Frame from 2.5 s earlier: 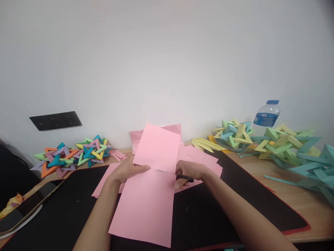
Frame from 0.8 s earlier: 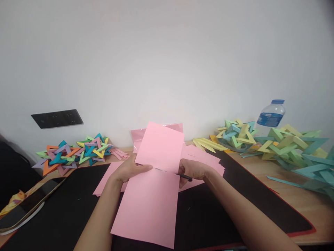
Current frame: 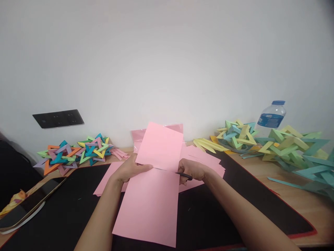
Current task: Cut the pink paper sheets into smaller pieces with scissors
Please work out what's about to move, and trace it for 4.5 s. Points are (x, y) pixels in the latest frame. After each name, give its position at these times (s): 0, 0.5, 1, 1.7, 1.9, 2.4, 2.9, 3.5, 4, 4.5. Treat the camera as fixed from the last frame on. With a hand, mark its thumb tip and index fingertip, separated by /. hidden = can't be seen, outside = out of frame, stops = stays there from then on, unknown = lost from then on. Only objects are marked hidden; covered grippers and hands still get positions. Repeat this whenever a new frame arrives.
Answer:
black-handled scissors: (180, 174) (180, 174) (182, 175) (180, 175) (180, 173) (178, 152) (181, 150) (179, 156) (196, 143) (187, 149)
pink paper sheet: (151, 204) (151, 204) (152, 205) (151, 206) (153, 197) (158, 172) (158, 160) (165, 181) (170, 150) (167, 137)
pink paper sheet: (161, 146) (160, 147) (161, 147) (160, 145) (159, 142) (145, 129) (140, 125) (140, 128) (134, 141) (145, 146)
left hand: (154, 165)/(152, 157) (153, 166)/(151, 156) (152, 167)/(151, 158) (152, 165)/(151, 158) (151, 161)/(150, 157) (144, 148)/(144, 149) (141, 146)/(141, 144) (142, 146)/(142, 148) (134, 147)/(135, 150) (155, 154)/(156, 145)
right hand: (182, 184)/(179, 184) (182, 183)/(176, 184) (179, 186)/(176, 184) (181, 183)/(177, 183) (179, 180)/(174, 178) (171, 158)/(172, 155) (172, 157)/(178, 150) (172, 162)/(175, 158) (184, 145)/(189, 141) (177, 149)/(181, 145)

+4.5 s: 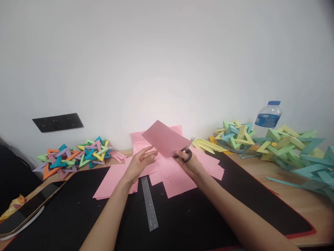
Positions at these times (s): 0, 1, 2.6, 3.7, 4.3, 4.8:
black-handled scissors: (186, 151) (185, 150) (174, 163) (175, 162) (175, 162) (176, 159)
pink paper sheet: (166, 139) (151, 151) (149, 152) (151, 153) stops
left hand: (154, 156)/(155, 147) (149, 155)/(148, 147) (143, 156)/(144, 148) (146, 157)/(147, 151) stops
right hand: (177, 151)/(180, 147) (173, 153)/(179, 149) (166, 167)/(169, 162) (171, 167)/(168, 162) (171, 167)/(168, 163) (168, 161)/(171, 161)

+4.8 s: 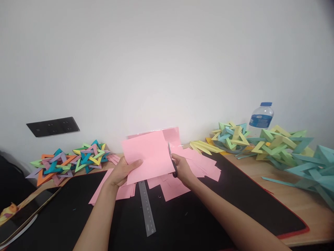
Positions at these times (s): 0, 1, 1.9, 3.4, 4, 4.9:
black-handled scissors: (173, 162) (184, 158) (182, 152) (181, 153) (184, 152) (180, 155)
pink paper sheet: (149, 156) (171, 159) hidden hidden hidden hidden
pink paper sheet: hidden (144, 158) (151, 157) (153, 175) (149, 150) (148, 153)
left hand: (143, 160)/(144, 153) (137, 182)/(146, 164) (138, 152)/(138, 155) (138, 155)/(142, 149) (141, 153)/(144, 154) (145, 159)/(145, 152)
right hand: (165, 164)/(168, 164) (186, 160)/(184, 153) (172, 153)/(174, 149) (169, 158)/(171, 152) (170, 154)/(175, 149) (167, 159)/(171, 153)

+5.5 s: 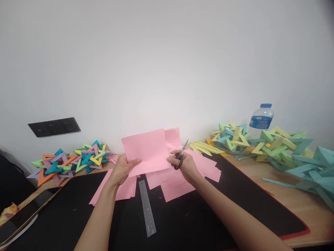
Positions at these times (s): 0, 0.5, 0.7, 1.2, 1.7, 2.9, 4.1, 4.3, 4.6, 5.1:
black-handled scissors: (181, 155) (180, 155) (183, 154) (175, 160) (169, 168) stops
pink paper sheet: (147, 152) (148, 155) (150, 159) (137, 146) stops
left hand: (144, 159)/(144, 157) (143, 162)/(144, 158) (144, 166)/(145, 163) (136, 153)/(135, 152) stops
right hand: (169, 159)/(173, 154) (168, 159)/(172, 155) (170, 157)/(174, 152) (166, 162)/(166, 157) (162, 174)/(160, 170) (161, 174)/(160, 171) (161, 173)/(160, 172) (161, 173)/(161, 173) (161, 174)/(163, 174) (161, 174)/(164, 174)

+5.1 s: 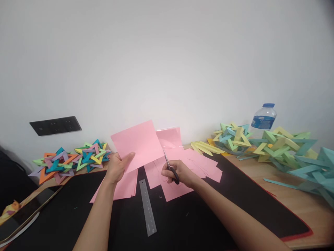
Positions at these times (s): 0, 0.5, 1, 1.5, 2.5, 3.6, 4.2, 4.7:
pink paper sheet: (138, 146) (139, 147) (140, 147) (140, 148) (142, 148) (144, 150) stops
left hand: (137, 153)/(135, 152) (137, 154)/(137, 153) (137, 154)/(137, 153) (137, 154)/(137, 153) (139, 156)/(140, 156) (141, 157)/(142, 160) (142, 158)/(142, 161) (141, 158)/(143, 158)

